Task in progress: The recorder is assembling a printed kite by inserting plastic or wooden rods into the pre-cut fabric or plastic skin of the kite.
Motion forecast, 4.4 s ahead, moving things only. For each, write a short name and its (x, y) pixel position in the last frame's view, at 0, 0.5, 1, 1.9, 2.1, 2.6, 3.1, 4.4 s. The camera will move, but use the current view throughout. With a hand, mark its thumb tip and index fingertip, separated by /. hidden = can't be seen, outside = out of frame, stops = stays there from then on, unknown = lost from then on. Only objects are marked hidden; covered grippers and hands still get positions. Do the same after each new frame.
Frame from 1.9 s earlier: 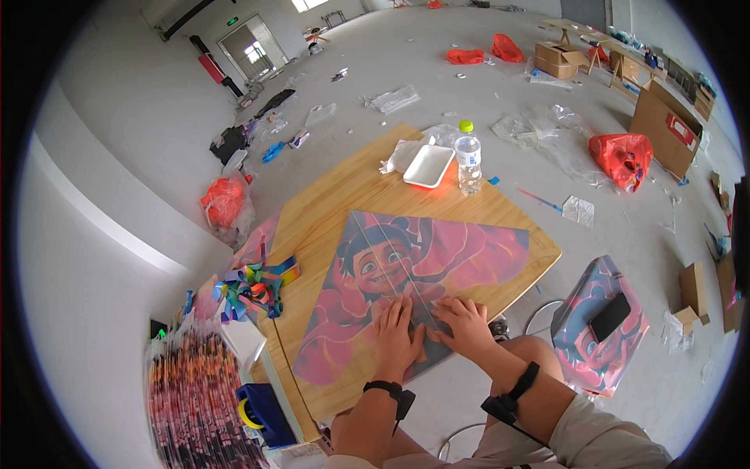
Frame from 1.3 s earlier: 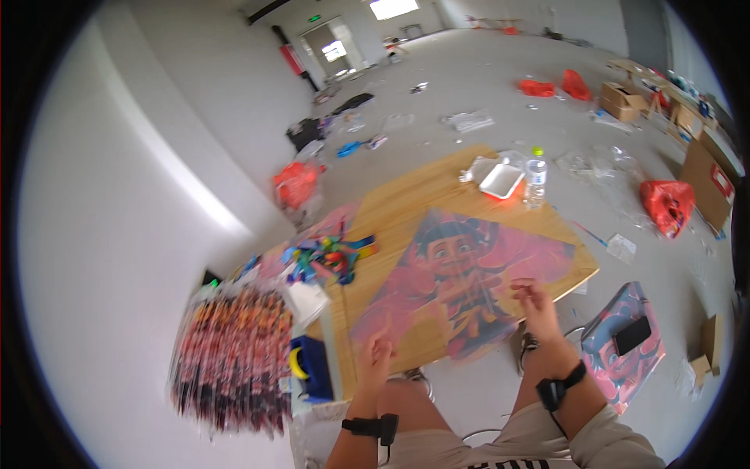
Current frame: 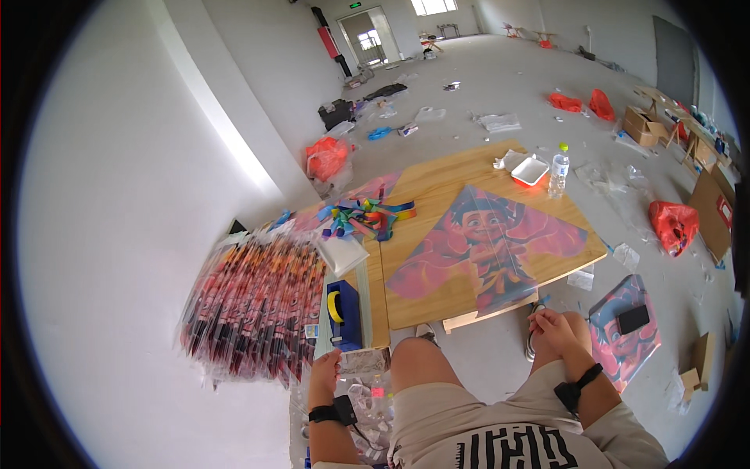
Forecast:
piece of clear tape: hidden hidden hidden hidden (430, 318) (512, 268) (508, 199) (494, 213)
left hand: (336, 348)/(340, 356) (348, 359)/(346, 360) (368, 349)/(368, 349) (403, 326)/(403, 326) (441, 320)/(440, 317) (509, 273)/(508, 269) (507, 201)/(502, 196) (492, 215)/(488, 213)
right hand: (536, 318)/(529, 320) (648, 362)/(615, 386) unknown

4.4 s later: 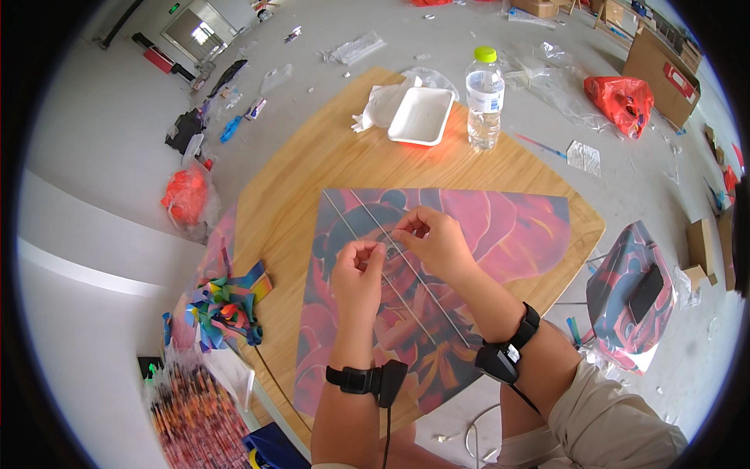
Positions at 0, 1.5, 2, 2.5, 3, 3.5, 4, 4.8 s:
printed cartoon kite skin: (404, 281) (406, 280) (408, 280) (409, 281) (410, 283) (411, 283) (406, 279) (405, 312)
left hand: (383, 249)/(374, 244) (393, 250)/(372, 239) (389, 261)/(387, 238) (406, 266)/(387, 238) (403, 266)/(385, 238) (400, 275)/(391, 245) (376, 265)/(374, 243) outside
right hand: (398, 238)/(403, 223) (408, 239)/(405, 216) (414, 238)/(404, 220) (415, 266)/(402, 239) (412, 268)/(400, 239) (412, 265)/(401, 238) (425, 257)/(417, 236) (520, 364)/(516, 358)

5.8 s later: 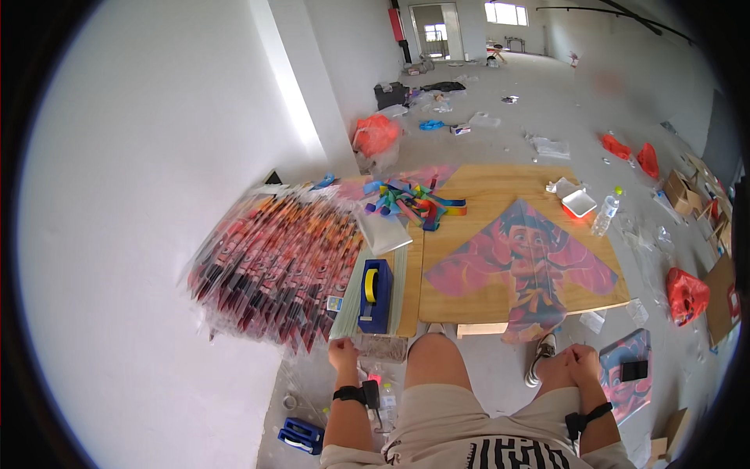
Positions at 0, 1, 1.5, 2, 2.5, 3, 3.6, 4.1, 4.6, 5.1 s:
thin white kite rod: hidden (505, 361) (568, 357) (575, 356) (576, 353) (631, 339) (651, 358) (652, 356) (643, 335) (598, 312)
thin white kite rod: hidden hidden hidden hidden hidden (453, 369) (493, 383) (504, 381) (497, 384) (517, 325)
left hand: (346, 337)/(348, 340) (435, 369)/(440, 378) (375, 354)/(379, 350) (390, 350)/(385, 347) (375, 354)/(373, 350) (431, 366)/(428, 358) (476, 385)/(467, 376) (477, 384)/(466, 377) (487, 390)/(490, 374) (519, 373)/(523, 362)
right hand: (570, 351)/(569, 353) (522, 360)/(511, 354) (572, 354)/(561, 357) (559, 359)/(547, 361) (556, 357)/(545, 361) (633, 339)/(616, 343) (627, 368)/(609, 370) (628, 365)/(610, 367) (617, 344)/(601, 351) (564, 335)/(559, 339)

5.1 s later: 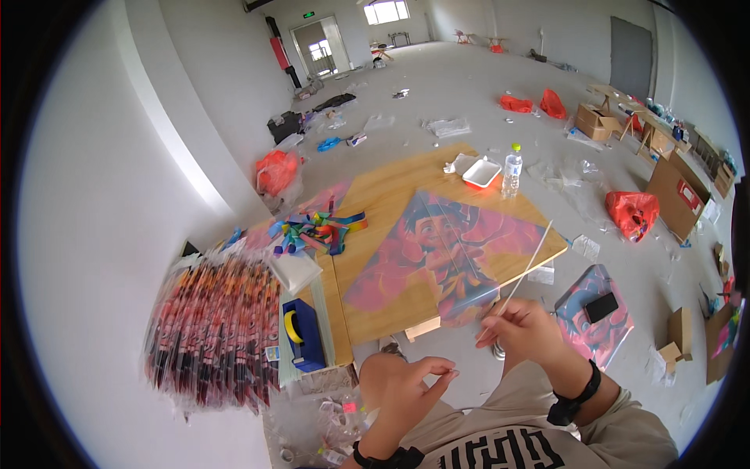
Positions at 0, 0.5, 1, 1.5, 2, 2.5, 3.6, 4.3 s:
thin white kite rod: (518, 284) (465, 267) (482, 298) hidden hidden hidden hidden hidden
thin white kite rod: (439, 322) (444, 278) (403, 260) (401, 255) (388, 269) (379, 269) (376, 271) (380, 265)
left hand: (451, 372)/(450, 361) (423, 303)/(425, 301) (391, 277)/(384, 274) (405, 290)/(386, 276) (404, 284)/(379, 273) (403, 281)/(378, 273) (389, 283)/(370, 272) (389, 287)/(369, 273)
right hand: (486, 319)/(483, 325) (463, 295)/(459, 299) (488, 299)/(487, 301) (413, 261)/(407, 257) (389, 267)/(388, 262) (390, 267)/(387, 263) (384, 270)/(388, 268) (388, 263)/(392, 262)

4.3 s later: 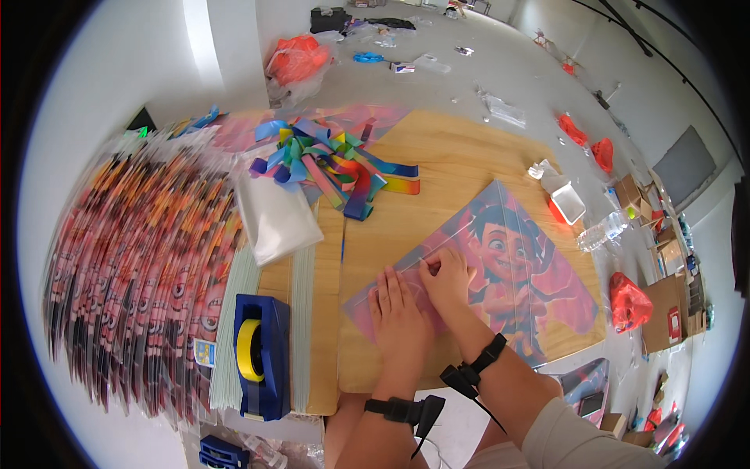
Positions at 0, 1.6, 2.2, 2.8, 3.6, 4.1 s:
left hand: (417, 307)/(396, 273) (439, 313)/(418, 278) (436, 310)/(418, 279) (431, 309)/(411, 278) stops
right hand: (422, 264)/(430, 266) (477, 271)/(491, 242) (441, 259)/(449, 257) (440, 259)/(447, 260) (453, 245)/(458, 248) (453, 243)/(457, 247)

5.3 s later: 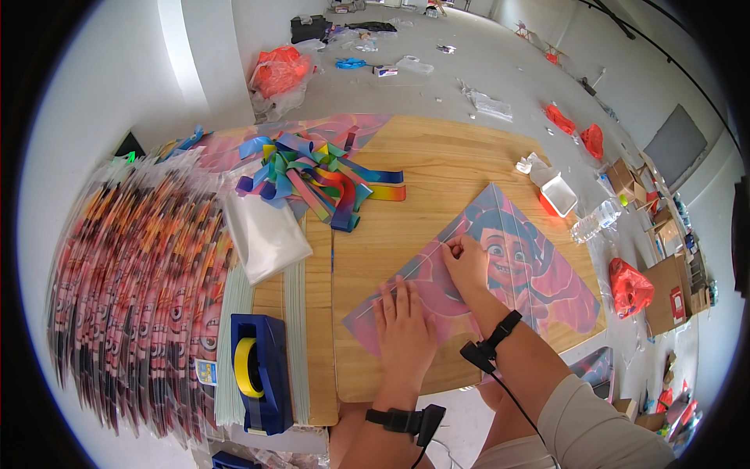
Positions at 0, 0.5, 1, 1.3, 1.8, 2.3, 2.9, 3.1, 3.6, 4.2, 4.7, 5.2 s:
printed cartoon kite skin: (491, 278) (491, 278) (490, 277) (491, 277) (496, 281) (510, 299) stops
left hand: (429, 317)/(410, 285) (434, 318)/(415, 286) (433, 317)/(414, 283) (439, 319)/(425, 286) (447, 324)/(443, 303) (407, 356)/(394, 330) (229, 365)/(252, 377) (222, 374)/(250, 378) outside outside outside outside
right hand: (445, 247)/(450, 249) (445, 248)/(450, 249) (445, 248)/(450, 249) (448, 247)/(454, 247) (496, 288)/(501, 279) (533, 406)/(538, 389) (569, 442)/(574, 428) (577, 444)/(581, 430) outside (266, 415)/(273, 419) (284, 412)/(293, 410) (620, 370)/(621, 343)

